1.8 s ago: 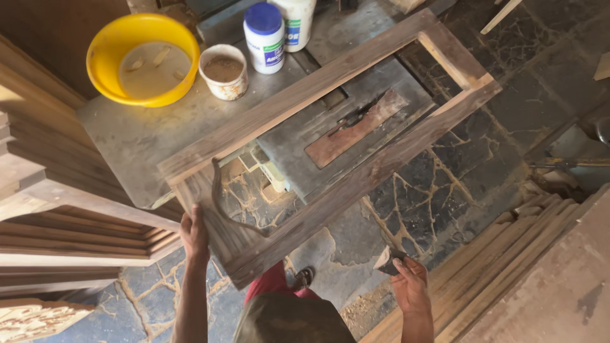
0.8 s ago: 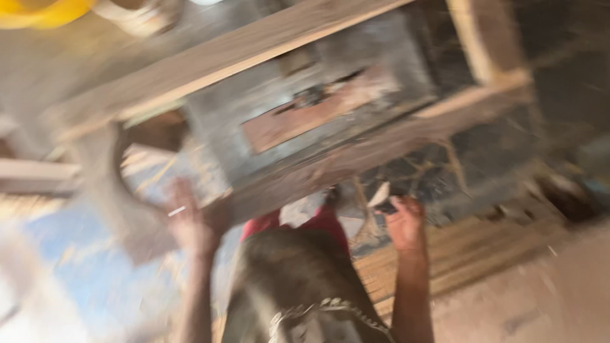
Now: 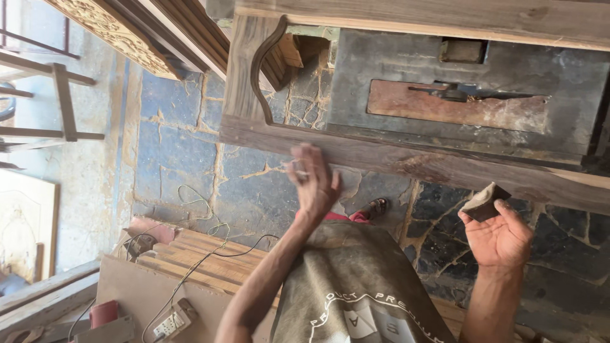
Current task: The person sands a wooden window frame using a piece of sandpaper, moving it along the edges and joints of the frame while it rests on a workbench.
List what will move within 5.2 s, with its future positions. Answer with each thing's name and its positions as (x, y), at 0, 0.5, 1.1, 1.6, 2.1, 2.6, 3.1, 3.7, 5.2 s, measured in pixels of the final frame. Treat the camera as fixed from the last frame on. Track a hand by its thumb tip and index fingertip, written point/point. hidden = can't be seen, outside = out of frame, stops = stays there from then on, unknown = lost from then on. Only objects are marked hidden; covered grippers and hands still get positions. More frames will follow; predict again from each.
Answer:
wooden window frame: (448, 88) (448, 88) (448, 88) (448, 88) (448, 88) (448, 88) (448, 88) (448, 88) (412, 123)
small dark sandpaper piece with pale edge: (484, 202) (411, 188) (417, 175) (426, 165) (459, 186) outside outside outside outside
left hand: (337, 176)/(315, 153) (289, 172)/(292, 149) (272, 163)/(247, 144) (283, 160)/(248, 158) (283, 170)/(248, 167) (256, 155)/(218, 148) (357, 190)/(365, 137) (347, 199)/(339, 160) (263, 167)/(284, 162)
right hand: (502, 204)/(495, 194) (425, 187)/(416, 176) (431, 176)/(429, 164) (441, 160)/(434, 151) (478, 185)/(471, 174) outside outside outside outside

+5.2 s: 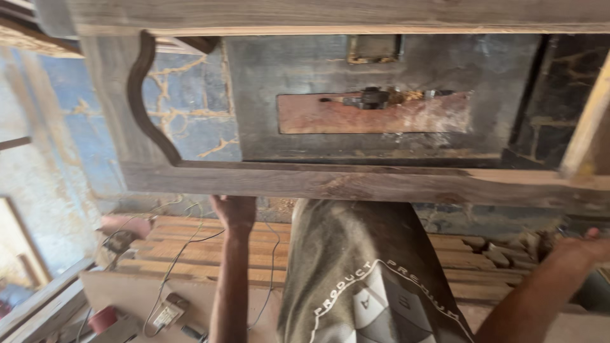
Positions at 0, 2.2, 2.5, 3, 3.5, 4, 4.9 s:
wooden window frame: (357, 100) (377, 91) (376, 107) (389, 98) (379, 135) (362, 89) (351, 87)
small dark sandpaper piece with pale edge: (578, 229) hidden hidden hidden hidden hidden outside
left hand: (209, 186)/(231, 171) (37, 246)/(58, 200) (35, 215)/(32, 126) outside outside outside outside

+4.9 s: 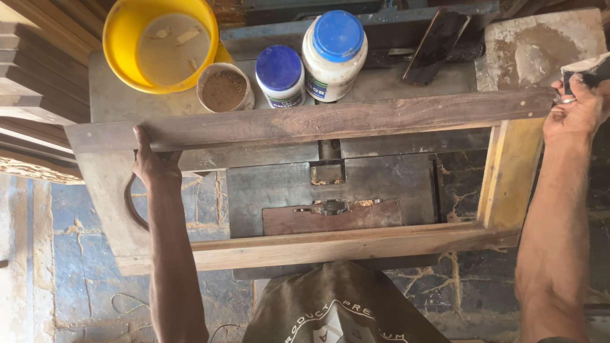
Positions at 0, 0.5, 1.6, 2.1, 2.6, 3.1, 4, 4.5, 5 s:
wooden window frame: (315, 186) (317, 184) (310, 199) (313, 206) (319, 198) (319, 198) (319, 198) (320, 199) (336, 221)
small dark sandpaper piece with pale edge: (585, 75) outside (579, 120) outside (505, 262) (412, 302) (237, 288) (201, 270) (122, 172)
left hand: (136, 131)/(149, 130) (142, 128)/(154, 123) (175, 138)/(182, 141) (150, 156)/(188, 169) (250, 298)/(226, 251) (235, 293)/(213, 261) (132, 287)/(118, 273) (124, 219)/(133, 209) (132, 232)/(157, 218)
right hand: (577, 74)/(603, 65) (605, 81)/outside (568, 128)/(584, 128) (603, 213)/outside (506, 269)/(507, 266) (412, 311)/(407, 303) (241, 292)/(236, 278) (205, 269)/(201, 261) (129, 178)/(120, 166)

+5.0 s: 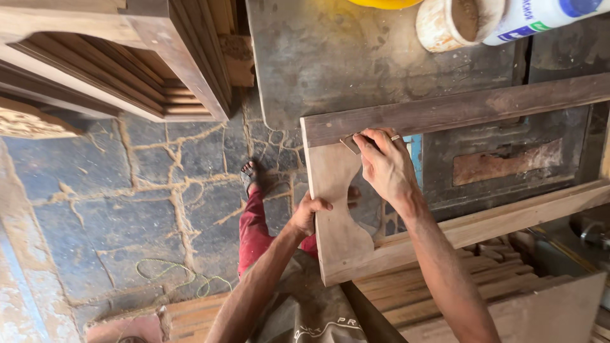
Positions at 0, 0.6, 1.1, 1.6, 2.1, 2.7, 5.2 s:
wooden window frame: (462, 171) (477, 169) (476, 168) (478, 174) (485, 172) (474, 176) outside
small dark sandpaper piece with pale edge: (353, 144) (351, 150) (341, 145) (315, 156) (326, 143) (317, 146) (571, 264)
right hand: (365, 151)/(358, 137) (365, 163)/(355, 147) (353, 167)/(347, 156) (330, 172)/(321, 154) (331, 164)/(330, 157) (334, 154)/(325, 142) (574, 273)/(569, 270)

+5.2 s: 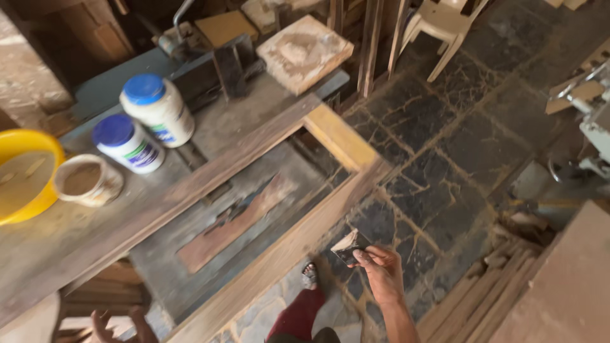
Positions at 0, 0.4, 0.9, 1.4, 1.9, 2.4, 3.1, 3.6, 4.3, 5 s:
small dark sandpaper piece with pale edge: (350, 247) (425, 143) (340, 62) (335, 94) (327, 85) (327, 87) (353, 88) (373, 88) (328, 122) (328, 123)
right hand: (359, 253)/(356, 253) (427, 150)/(424, 150) (350, 72)/(345, 67) (343, 92)/(343, 94) (331, 79)/(326, 83) (331, 83)/(328, 85) (329, 110)/(327, 110) (376, 81)/(375, 84) (338, 119)/(332, 117) (338, 123)/(330, 123)

